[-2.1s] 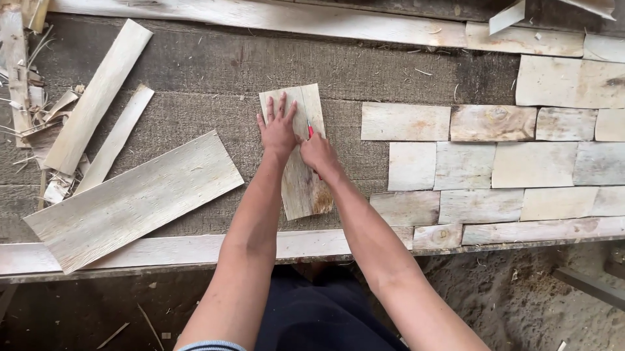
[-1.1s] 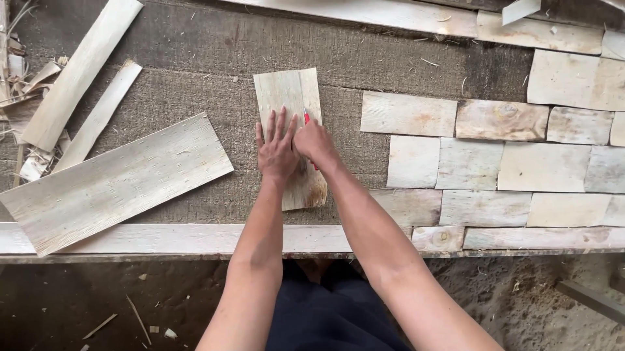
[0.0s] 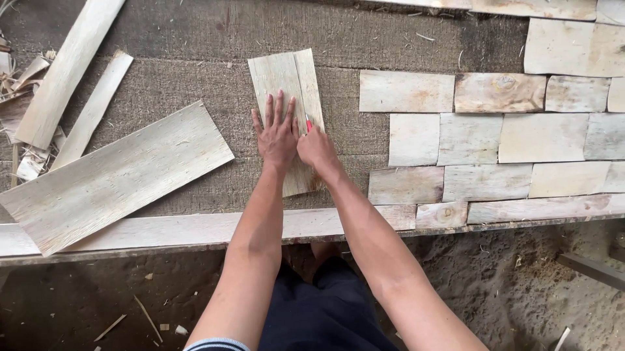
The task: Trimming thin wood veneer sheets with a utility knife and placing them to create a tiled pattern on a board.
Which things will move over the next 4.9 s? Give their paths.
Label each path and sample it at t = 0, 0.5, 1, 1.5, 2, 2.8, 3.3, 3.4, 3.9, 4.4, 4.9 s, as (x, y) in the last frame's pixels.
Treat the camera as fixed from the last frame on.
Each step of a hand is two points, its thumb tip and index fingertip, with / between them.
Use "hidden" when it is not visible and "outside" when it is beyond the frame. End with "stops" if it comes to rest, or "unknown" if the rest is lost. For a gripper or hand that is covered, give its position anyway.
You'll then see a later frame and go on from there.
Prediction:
red utility knife: (309, 126) (311, 126) (312, 137) (313, 151) (315, 155) (319, 174) (323, 199) (325, 209) (359, 183) (373, 177) (264, 151)
medium pale veneer sheet: (283, 124) (286, 124) (285, 124) (284, 125) (283, 126) (282, 122) (283, 124) (283, 124) (288, 126) (286, 130) (291, 145)
narrow veneer strip with a brown end: hidden (315, 112) (315, 112) (315, 112) (315, 112) (315, 112) (315, 112) (315, 112) (320, 115) (346, 116) (202, 59)
left hand: (296, 119)/(294, 96) (300, 145)/(302, 122) (303, 145)/(301, 121) (305, 146)/(303, 123) (305, 158)/(302, 133) (307, 156)/(303, 133) (305, 156)/(302, 133) (305, 157)/(302, 134) (287, 176)/(274, 167) (285, 182)/(280, 174) (267, 190)/(270, 181)
right hand: (299, 141)/(308, 141) (302, 140)/(311, 140) (300, 151)/(311, 150) (304, 161)/(312, 161) (302, 168)/(313, 167) (312, 186)/(322, 184) (318, 212)/(324, 209) (318, 222)/(324, 219) (339, 190)/(349, 193) (359, 176)/(364, 180) (241, 198)/(241, 153)

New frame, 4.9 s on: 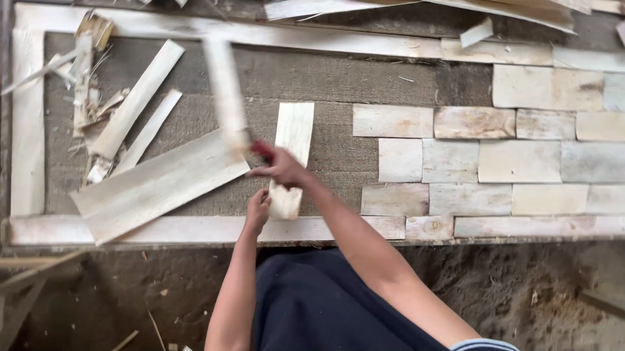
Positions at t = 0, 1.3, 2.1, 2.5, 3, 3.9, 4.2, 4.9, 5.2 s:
red utility knife: (264, 151) (372, 205) (371, 208) (371, 207) (371, 206) (369, 193) (366, 183) (324, 170) (317, 165)
medium pale veneer sheet: (291, 159) (303, 196) (305, 200) (305, 200) (305, 200) (302, 198) (294, 194) (282, 124) (277, 125)
narrow veneer strip with a brown end: (226, 93) (129, 109) stops
left hand: (270, 196)/(273, 189) (254, 194)/(243, 182) (260, 204)/(249, 190) (258, 203)/(248, 190) (258, 191)/(250, 191) (248, 186)/(243, 182) (247, 180)/(233, 174) (278, 147)/(274, 126) (284, 138)/(283, 114)
right hand: (245, 183)/(248, 153) (356, 202)/(363, 202) (361, 210)/(360, 204) (360, 210)/(360, 204) (361, 211)/(360, 204) (351, 195)/(360, 187) (350, 181)/(357, 182) (310, 171)/(312, 169) (306, 172)/(308, 169)

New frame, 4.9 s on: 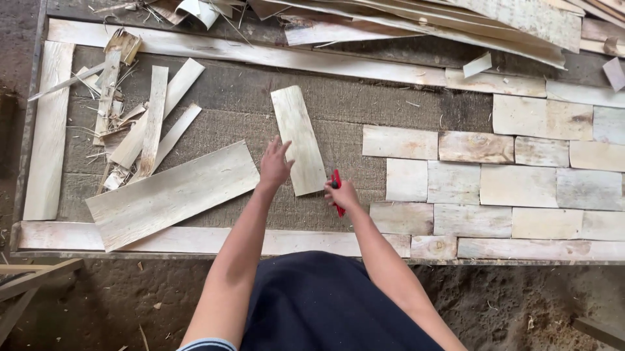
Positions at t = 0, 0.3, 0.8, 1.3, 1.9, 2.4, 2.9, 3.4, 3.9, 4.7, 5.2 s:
red utility knife: (337, 185) (331, 181) (315, 129) (309, 132) (314, 151) (317, 168) (322, 180) (323, 191) (336, 202) (327, 182) (281, 149)
medium pale veneer sheet: (299, 140) (294, 141) (293, 141) (293, 141) (291, 140) (290, 140) (292, 139) (293, 140) (294, 138) (295, 140) (220, 133)
thin veneer sliver: hidden hidden hidden hidden hidden hidden (319, 153) (319, 153) (319, 153) (322, 160) (279, 154)
left hand: (295, 162)/(292, 142) (301, 154)/(301, 131) (303, 157)/(298, 130) (301, 157)/(299, 131) (302, 155)/(299, 129) (303, 155)/(299, 129) (303, 155)/(300, 128) (303, 155)/(300, 129) (301, 153)/(284, 127) (293, 171)/(288, 169) (243, 175)/(236, 173)
right hand: (324, 186)/(325, 184) (320, 187)/(322, 184) (307, 136)/(314, 141) (303, 140)/(311, 141) (308, 161)/(314, 161) (314, 179)/(319, 178) (317, 191)/(323, 191) (319, 200)/(326, 200) (326, 211)/(330, 218) (316, 186)/(319, 186) (263, 153)/(268, 154)

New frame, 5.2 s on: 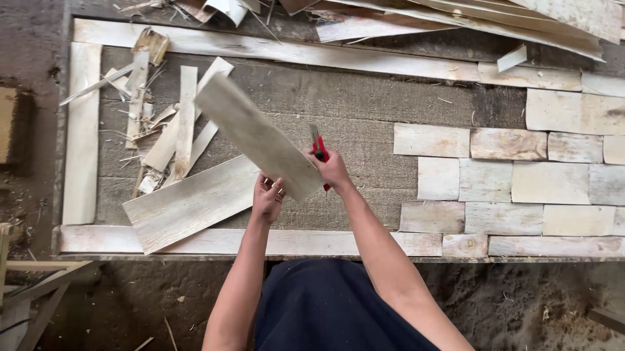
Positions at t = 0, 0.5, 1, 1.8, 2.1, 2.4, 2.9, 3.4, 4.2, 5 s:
red utility knife: (320, 151) (341, 190) (399, 217) (416, 219) (415, 219) (415, 220) (415, 220) (418, 221) (393, 222) (350, 213)
medium pale veneer sheet: (259, 137) (264, 168) (334, 210) (350, 214) (351, 215) (351, 215) (350, 216) (351, 215) (345, 217) (345, 217)
large wide pale veneer sheet: (198, 203) (198, 203) (198, 203) (198, 203) (198, 203) (198, 203) (198, 203) (198, 203) (198, 203) (212, 197)
thin veneer sliver: (311, 153) (266, 147) (219, 140) stops
left hand: (282, 178)/(274, 176) (290, 193)/(280, 182) (286, 212)/(274, 197) (306, 222)/(293, 207) (306, 223)/(294, 207) (306, 224)/(295, 207) (304, 225)/(294, 207) (305, 222)/(294, 209) (276, 244)/(275, 238) (222, 219)/(221, 202)
right hand: (303, 155)/(307, 156) (321, 190)/(331, 191) (384, 219)/(390, 217) (405, 224)/(406, 216) (406, 223)/(405, 215) (405, 224)/(404, 216) (405, 224)/(404, 216) (408, 225)/(406, 218) (383, 225)/(382, 221) (339, 215)/(340, 212)

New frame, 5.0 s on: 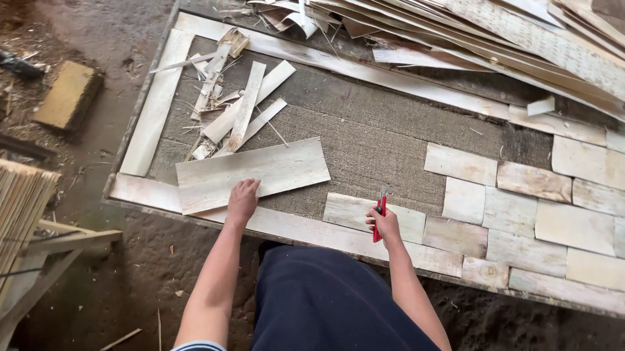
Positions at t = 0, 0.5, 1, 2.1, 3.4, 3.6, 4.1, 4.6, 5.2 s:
red utility knife: (380, 211) (360, 204) (359, 202) (473, 212) (487, 218) (487, 219) (486, 220) (466, 225) (501, 219)
large wide pale veneer sheet: (253, 175) (247, 174) (247, 150) (385, 193) (424, 233) (426, 236) (426, 235) (399, 235) (418, 203)
left hand: (257, 197)/(260, 181) (251, 194)/(258, 183) (246, 148)/(250, 138) (363, 159)/(347, 145) (434, 176)/(425, 156) (433, 175)/(427, 157) (434, 175)/(427, 158) (444, 191)/(434, 189) (371, 171)/(341, 160)
right hand: (369, 210)/(369, 209) (349, 202)/(350, 201) (345, 198)/(347, 199) (456, 213)/(459, 215) (473, 224)/(473, 224) (473, 225)/(474, 225) (473, 226)/(475, 226) (453, 231)/(455, 231) (497, 217)/(478, 217)

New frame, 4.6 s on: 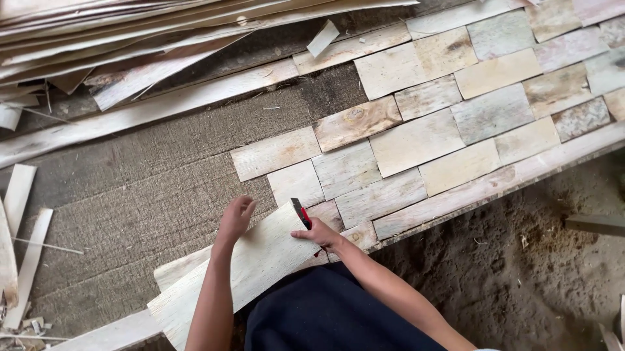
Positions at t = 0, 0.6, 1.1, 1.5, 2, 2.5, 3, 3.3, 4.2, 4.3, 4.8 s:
red utility knife: (304, 216) (313, 207) (341, 185) (370, 122) (371, 75) (369, 76) (369, 75) (370, 74) (358, 87) (339, 109) (321, 126)
large wide pale veneer sheet: (234, 276) (224, 244) (241, 204) (281, 149) (288, 103) (291, 102) stops
left hand: (258, 203)/(254, 202) (143, 254)/(108, 259) (181, 228)/(153, 223) (229, 175)/(199, 173) (247, 128)/(218, 129) (253, 127)/(224, 126) (253, 127)/(225, 124) (254, 126)/(225, 124) (242, 139)/(227, 135) (240, 156)/(227, 150) (245, 172)/(235, 164)
right hand: (291, 233)/(296, 230) (295, 218)/(303, 209) (320, 185)/(331, 182) (360, 132)/(364, 126) (363, 84)/(361, 81) (362, 84)/(360, 80) (361, 85)/(361, 81) (362, 84)/(361, 79) (344, 97)/(349, 99) (330, 120)/(333, 122) (317, 137)/(318, 138)

